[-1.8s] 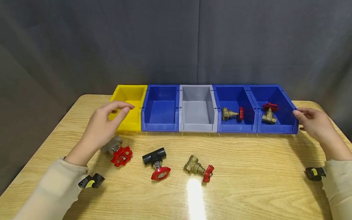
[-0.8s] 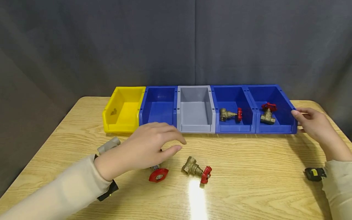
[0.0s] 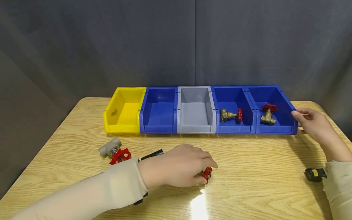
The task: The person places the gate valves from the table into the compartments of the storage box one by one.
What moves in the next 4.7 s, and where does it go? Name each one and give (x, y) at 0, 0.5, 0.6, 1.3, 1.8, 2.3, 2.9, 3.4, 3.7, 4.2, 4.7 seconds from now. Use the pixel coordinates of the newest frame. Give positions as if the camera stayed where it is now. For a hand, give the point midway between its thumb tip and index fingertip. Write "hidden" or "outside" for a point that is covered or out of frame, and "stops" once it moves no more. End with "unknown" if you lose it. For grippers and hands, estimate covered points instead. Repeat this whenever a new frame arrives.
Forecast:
brass gate valve with red handwheel: (200, 172) (199, 172) (199, 172) (198, 172) (197, 168) (196, 158) (193, 148) (193, 132) (192, 127) (192, 121) (193, 115)
left hand: (210, 171) (200, 169) (198, 169) (195, 170) (194, 167) (195, 158) (193, 148) (194, 135) (193, 129) (193, 124) (194, 119)

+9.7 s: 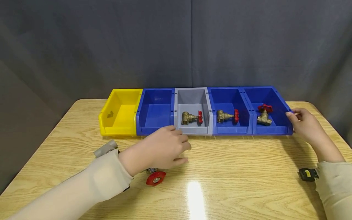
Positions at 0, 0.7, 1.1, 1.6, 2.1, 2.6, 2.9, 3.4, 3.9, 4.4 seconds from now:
black gate valve with red handwheel: (152, 169) (152, 169) (152, 169) (152, 169) (153, 168) (153, 168) (153, 169) (153, 168) (154, 163) (153, 157)
left hand: (187, 153) (175, 165) (172, 164) (168, 165) (165, 169) (165, 168) (165, 168) (166, 167) (167, 161) (165, 155)

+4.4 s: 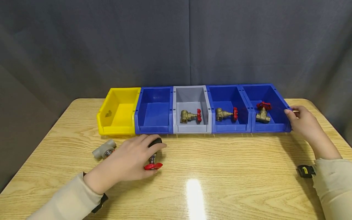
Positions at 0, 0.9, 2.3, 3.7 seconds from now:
black gate valve with red handwheel: (152, 156) (152, 135) (152, 112) (159, 114)
left hand: (164, 154) (163, 135) (161, 114) (167, 114)

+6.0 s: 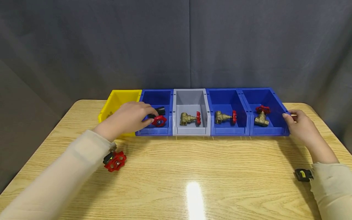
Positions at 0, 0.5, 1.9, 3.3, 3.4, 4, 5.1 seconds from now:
left hand: (157, 119) (156, 125) (149, 147) (131, 150) (130, 150) (128, 151) (127, 152)

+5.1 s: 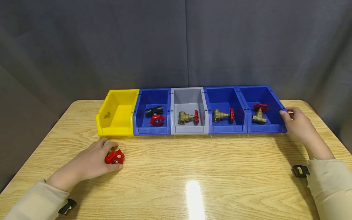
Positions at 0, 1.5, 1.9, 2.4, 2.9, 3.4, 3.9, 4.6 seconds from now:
gray gate valve with red handwheel: (111, 152) (108, 144) (109, 134) (111, 121) (114, 113) (117, 108) (119, 107) (122, 114)
left hand: (126, 152) (122, 144) (119, 130) (121, 119) (123, 112) (126, 108) (128, 107) (132, 113)

